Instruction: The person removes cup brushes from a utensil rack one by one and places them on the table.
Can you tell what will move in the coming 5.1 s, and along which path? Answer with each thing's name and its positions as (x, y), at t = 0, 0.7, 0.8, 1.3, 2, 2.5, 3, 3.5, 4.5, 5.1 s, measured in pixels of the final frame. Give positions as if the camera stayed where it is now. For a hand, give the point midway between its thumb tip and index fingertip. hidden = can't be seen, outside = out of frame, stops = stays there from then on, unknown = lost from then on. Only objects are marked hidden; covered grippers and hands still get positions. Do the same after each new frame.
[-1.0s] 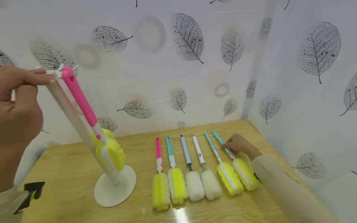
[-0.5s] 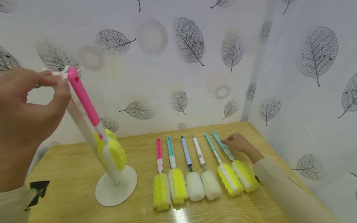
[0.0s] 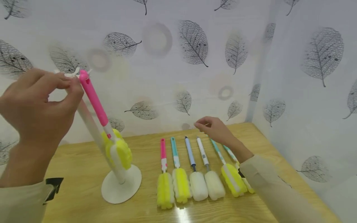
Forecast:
pink-handled brush with long yellow sponge: (108, 128) (108, 128) (108, 128) (105, 126) (130, 120) (148, 132) (148, 154) (147, 165) (148, 171) (148, 170)
left hand: (67, 80) (67, 77) (68, 77) (68, 77) (64, 78) (60, 81) (59, 81) (59, 80) (59, 80) (62, 76)
right hand: (195, 125) (112, 121) (106, 120) (100, 120) (129, 109) (148, 121) (147, 141) (147, 154) (149, 157) (125, 119)

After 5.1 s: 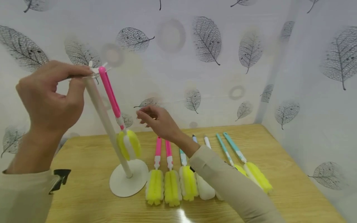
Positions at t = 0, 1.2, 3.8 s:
pink-handled brush with round yellow sponge: (119, 118) (130, 114) (225, 160)
left hand: (80, 70) (90, 71) unknown
right hand: (137, 116) (128, 108) (220, 150)

